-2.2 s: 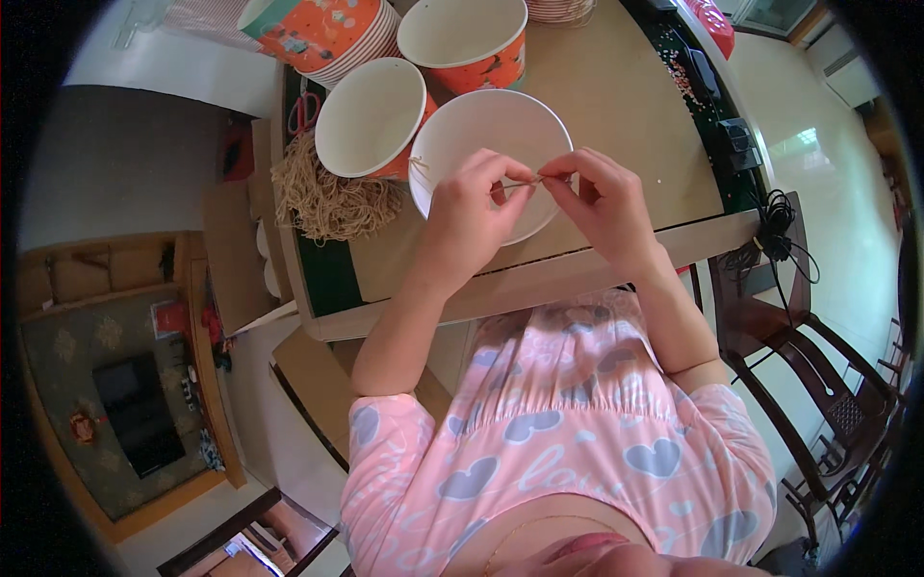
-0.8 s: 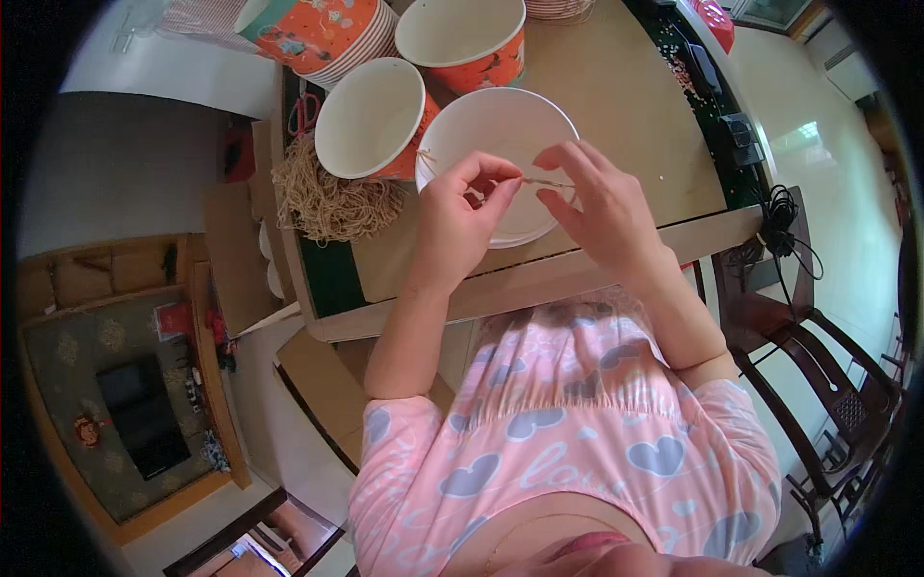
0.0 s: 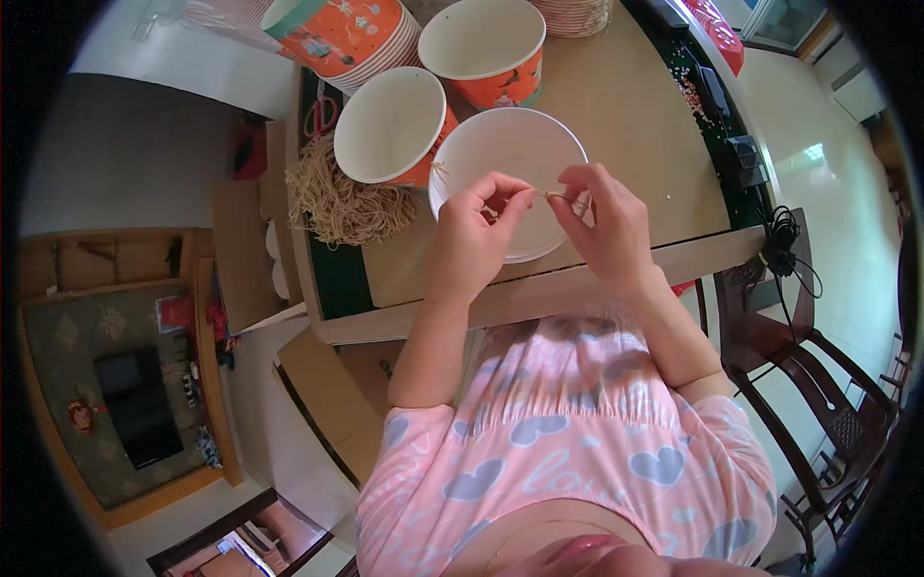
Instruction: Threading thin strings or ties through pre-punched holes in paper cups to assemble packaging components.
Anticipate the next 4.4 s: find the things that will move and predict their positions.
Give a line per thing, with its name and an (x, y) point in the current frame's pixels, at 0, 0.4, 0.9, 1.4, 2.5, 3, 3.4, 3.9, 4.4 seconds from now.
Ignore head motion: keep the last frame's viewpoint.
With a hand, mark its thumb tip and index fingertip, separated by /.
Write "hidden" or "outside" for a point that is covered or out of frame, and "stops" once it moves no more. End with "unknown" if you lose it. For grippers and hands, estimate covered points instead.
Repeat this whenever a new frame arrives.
orange paper cup with white interior: (508, 173) (508, 173) (508, 173) (508, 173) (508, 173) (492, 173) (510, 187) (524, 226) (520, 214)
thin tan string: (544, 192) (532, 190) (535, 192) (537, 192) (534, 184) (560, 174) (559, 174) (553, 177) (496, 151)
left hand: (527, 191)/(528, 194) (516, 185)/(517, 185) (517, 185)/(515, 183) (522, 184)/(521, 190) (510, 180)/(507, 183) (541, 184)/(540, 189) (520, 169)/(531, 185) (532, 193)/(537, 184) (432, 203)/(437, 204)
right hand: (557, 200)/(563, 184) (547, 199)/(552, 190) (549, 202)/(557, 190) (548, 201)/(553, 191) (553, 191)/(552, 175) (577, 177)/(580, 168) (592, 188)/(596, 182) (567, 193)/(556, 171) (565, 129)/(565, 138)

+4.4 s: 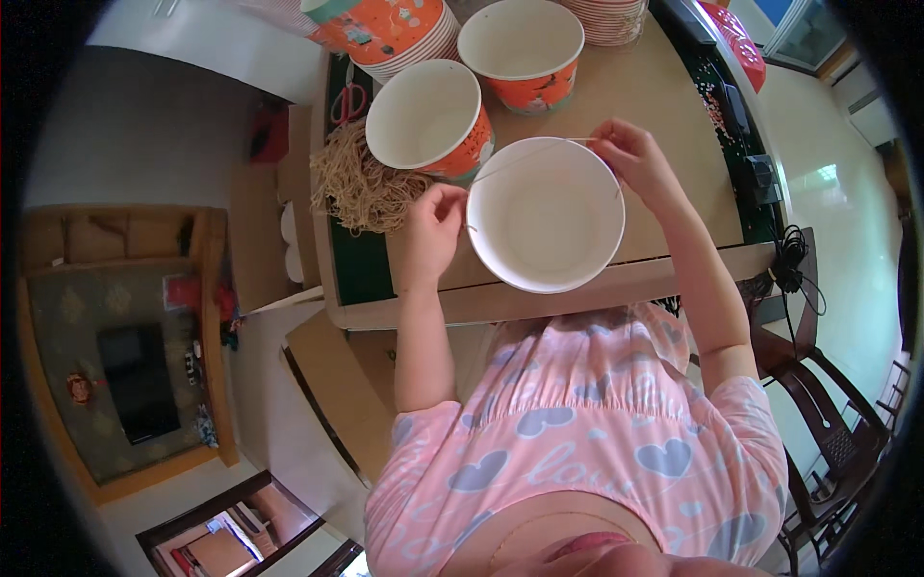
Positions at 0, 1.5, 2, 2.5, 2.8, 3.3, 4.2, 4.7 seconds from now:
orange paper cup with white interior: (546, 215) (691, 3) outside outside outside hidden hidden hidden
orange paper cup with white interior: (429, 120) (429, 120) (429, 120) (437, 123) (532, 163) (577, 152) stops
thin tan string: hidden hidden hidden hidden hidden hidden (551, 271) (517, 216)
left hand: (461, 198)/(465, 199) (493, 197)/(504, 184) (439, 232)/(444, 221) (454, 189)/(445, 179) (520, 243)/(513, 211) (405, 192)/(401, 187) (540, 267)/(539, 255) (561, 274)/(555, 265)
right hand: (595, 136)/(593, 144) (756, 30)/(740, 6) outside (573, 57)/(564, 23) (590, 226)/(583, 207) (615, 261)/(615, 247) (571, 273)/(564, 241) (559, 293)/(555, 232)

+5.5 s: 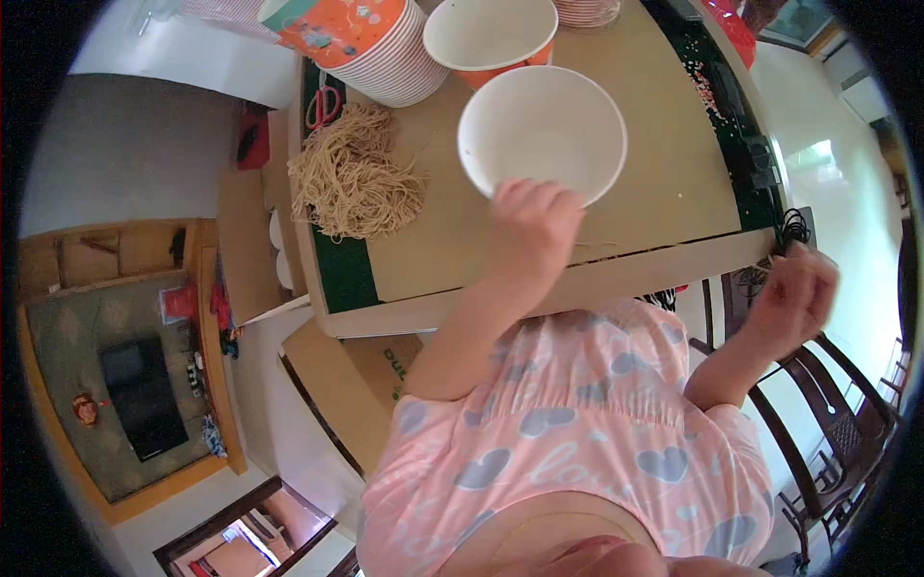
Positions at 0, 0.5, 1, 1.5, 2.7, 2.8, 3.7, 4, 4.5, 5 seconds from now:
orange paper cup with white interior: (543, 138) (519, 153) (516, 159) (516, 167) (490, 189) stops
thin tan string: (614, 245) (682, 220) (661, 221) (665, 221) (575, 205) (575, 204) (572, 197) (553, 202) (569, 208) (560, 192)
left hand: (577, 215)/(579, 203) (574, 209)/(573, 178) (556, 211)/(560, 184) (560, 189)/(560, 189) (566, 193)/(562, 179) (572, 194)/(571, 179) (559, 215)/(555, 209) (556, 227)/(563, 217) (554, 199)/(555, 210) (555, 201)/(556, 199)
right hand: (786, 257)/(792, 260) (604, 187)/(601, 184) (575, 199)/(580, 194) (578, 200)/(581, 187) (564, 172)/(565, 165) (565, 172)/(566, 165) (578, 179)/(579, 171) (572, 196)/(573, 187) (572, 206)/(576, 197) (578, 217)/(564, 192)

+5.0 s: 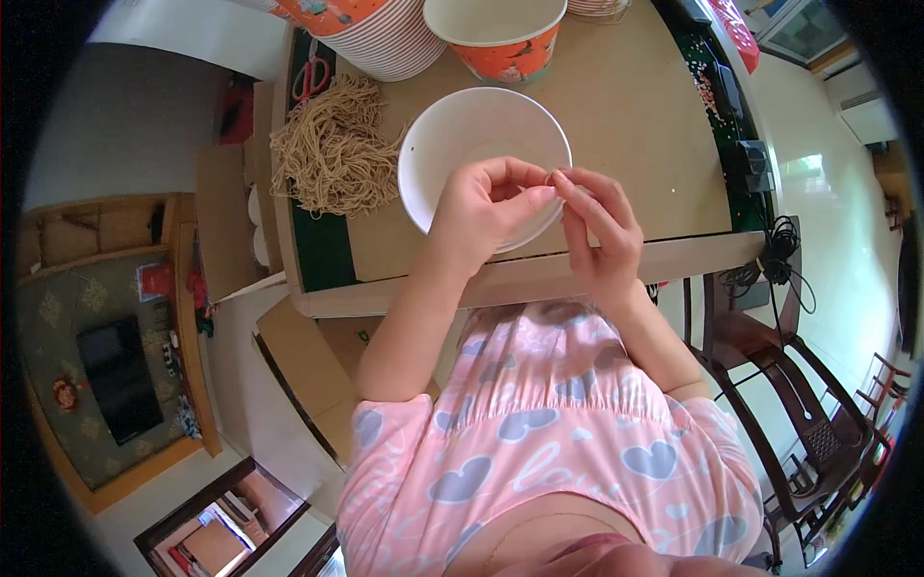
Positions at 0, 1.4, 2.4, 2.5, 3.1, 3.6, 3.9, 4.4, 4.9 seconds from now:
thin tan string: (553, 179) (550, 195) (528, 206) (529, 206) (521, 203) (518, 198) (517, 192) (507, 194) (528, 186)
left hand: (548, 187)/(548, 185) (532, 200)/(539, 184) (513, 207)/(514, 198) (513, 207)/(514, 198) (517, 213)/(517, 195) (502, 198)/(503, 191) (506, 199)/(505, 192) (495, 191)/(494, 190) (521, 197)/(513, 189)
right hand: (570, 205)/(558, 178) (555, 200)/(561, 195) (543, 211)/(551, 201) (543, 210)/(551, 201) (535, 207)/(538, 197) (529, 213)/(536, 200) (528, 208)/(531, 200) (526, 207)/(529, 200) (534, 195)/(534, 188)

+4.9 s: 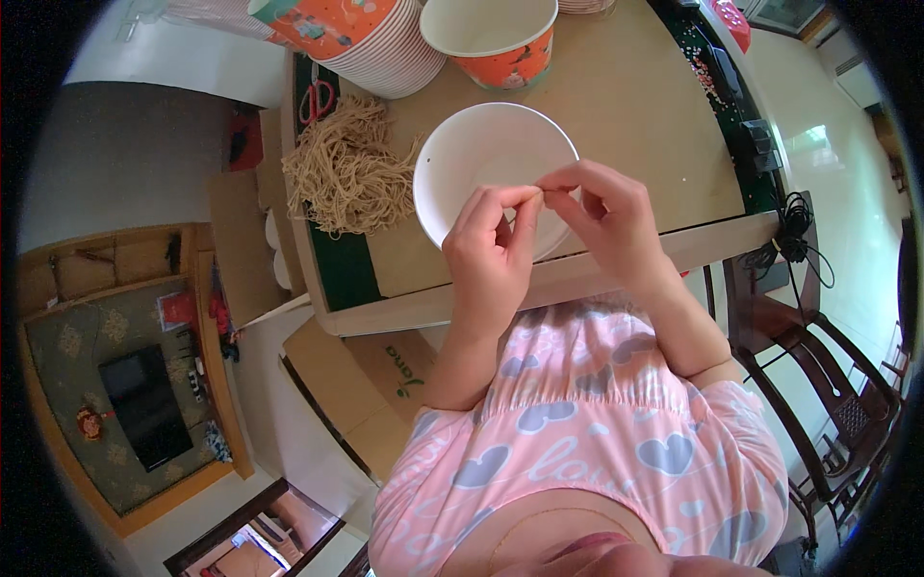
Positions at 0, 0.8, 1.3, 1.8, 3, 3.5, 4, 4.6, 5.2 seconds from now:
orange paper cup with white interior: (497, 179) (495, 171) (494, 167) (523, 155) (519, 161) (516, 151) (522, 143) stops
thin tan string: (541, 189) (557, 208) (559, 188) (422, 148) (514, 240) (568, 241) (577, 230) (548, 206) (555, 228)
left hand: (535, 200)/(527, 194) (533, 212)/(533, 221) (512, 206)/(545, 207) (375, 224)/(401, 216) (498, 260)/(488, 249) (548, 216)/(549, 203) (561, 206)/(564, 178) (610, 257)/(615, 212) (591, 272)/(601, 261)
right hand: (548, 197)/(547, 190) (581, 216)/(585, 211) (565, 193)/(576, 157) (507, 83)/(488, 63) (601, 243)/(597, 227) (589, 228)/(588, 225) (596, 217)/(594, 213) (610, 245)/(612, 233) (755, 178)/(784, 150)

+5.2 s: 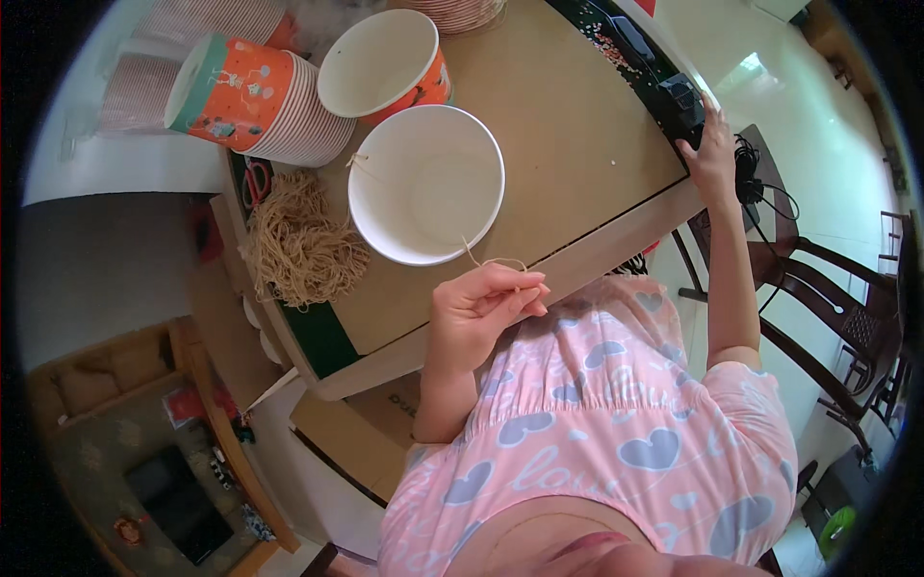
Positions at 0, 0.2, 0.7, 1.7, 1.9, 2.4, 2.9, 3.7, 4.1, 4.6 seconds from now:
thin tan string: (478, 261) (473, 263) (475, 264) (479, 262) (470, 266) (469, 269) (461, 246) (462, 268) (468, 266) (472, 266)
bundled black cable: (749, 175) (746, 174) (740, 173) (721, 142) (705, 146) stops
left hand: (528, 290)/(534, 278) (520, 294)/(527, 283) (518, 295)/(526, 284) (524, 298)/(536, 283) (522, 297)/(534, 282) (500, 308)/(496, 299) (486, 290)/(479, 269) (446, 299)/(441, 321) (457, 264)/(455, 256) (465, 218)/(475, 204)
right hand: (685, 132)/(705, 94) (699, 140)/(721, 96) (749, 147)/(750, 143) (667, 124)/(663, 116) (672, 70)/(663, 47) (492, 313)/(486, 298) (508, 304)/(489, 252) (475, 311)/(473, 303) (492, 265)/(498, 261) (496, 221)/(496, 221)

